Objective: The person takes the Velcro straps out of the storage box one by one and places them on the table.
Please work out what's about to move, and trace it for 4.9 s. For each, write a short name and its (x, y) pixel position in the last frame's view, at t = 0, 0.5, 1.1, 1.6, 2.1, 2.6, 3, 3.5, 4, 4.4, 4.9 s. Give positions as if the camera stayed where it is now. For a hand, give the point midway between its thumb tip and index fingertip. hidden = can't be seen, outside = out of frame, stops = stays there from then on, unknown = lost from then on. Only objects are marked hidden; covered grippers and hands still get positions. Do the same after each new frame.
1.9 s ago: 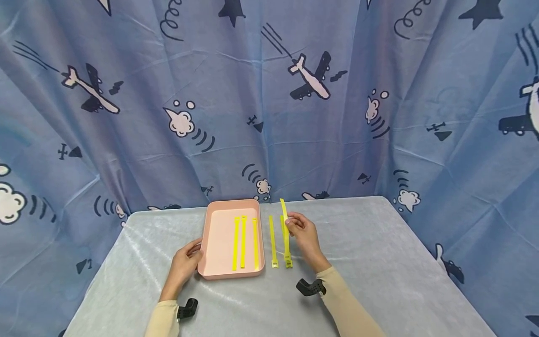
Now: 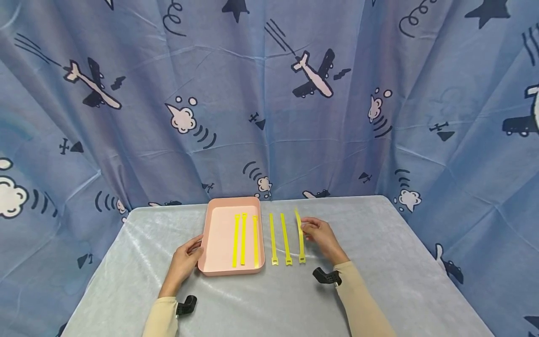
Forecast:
right hand: (310, 222) (309, 226) (310, 229) (310, 230) (312, 228) (311, 219) (305, 217) (295, 222) (279, 231) (266, 239) (256, 242)

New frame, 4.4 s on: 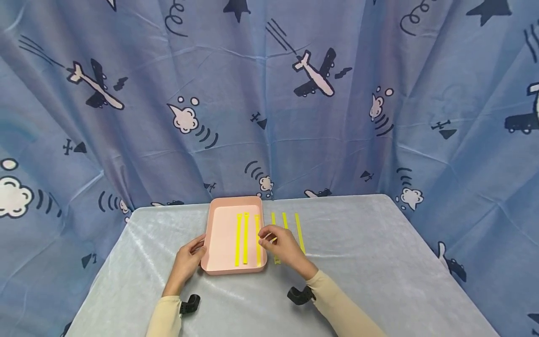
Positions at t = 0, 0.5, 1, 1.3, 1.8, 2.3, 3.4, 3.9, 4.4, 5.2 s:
yellow Velcro strap: (238, 240) (238, 240) (238, 240) (238, 240) (238, 240) (238, 240) (237, 240) (234, 235) (236, 230) (245, 223)
right hand: (268, 238) (259, 242) (255, 238) (251, 239) (246, 242) (245, 242) (245, 245) (242, 242) (242, 234) (252, 229)

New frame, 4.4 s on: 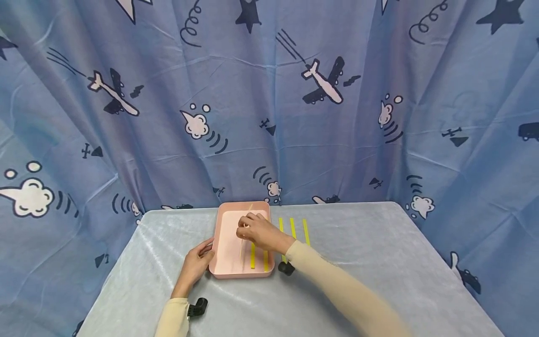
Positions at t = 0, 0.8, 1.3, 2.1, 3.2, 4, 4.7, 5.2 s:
yellow Velcro strap: (243, 234) (253, 227) (261, 227) (272, 226) (281, 233) (294, 229) (306, 233) (314, 233)
right hand: (250, 238) (260, 233) (266, 232) (276, 227) (289, 220) (302, 215) (313, 218) (322, 221)

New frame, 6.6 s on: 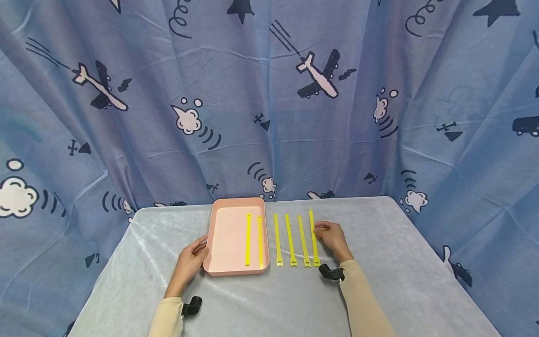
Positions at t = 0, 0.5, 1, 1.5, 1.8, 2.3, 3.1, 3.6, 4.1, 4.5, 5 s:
right hand: (323, 227) (325, 224) (318, 218) (303, 223) (295, 223) (279, 228) (261, 236) (255, 239) (255, 241) (254, 244) (254, 246)

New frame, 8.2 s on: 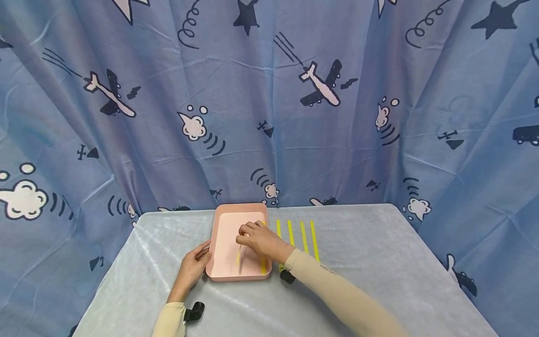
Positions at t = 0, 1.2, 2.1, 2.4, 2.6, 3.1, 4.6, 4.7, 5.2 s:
yellow Velcro strap: (242, 245) (253, 230) (261, 237) (266, 237) (269, 237) (278, 237) (312, 241) (315, 241) (326, 243)
right hand: (251, 242) (258, 224) (269, 221) (275, 221) (279, 221) (287, 219) (322, 224) (325, 224) (335, 226)

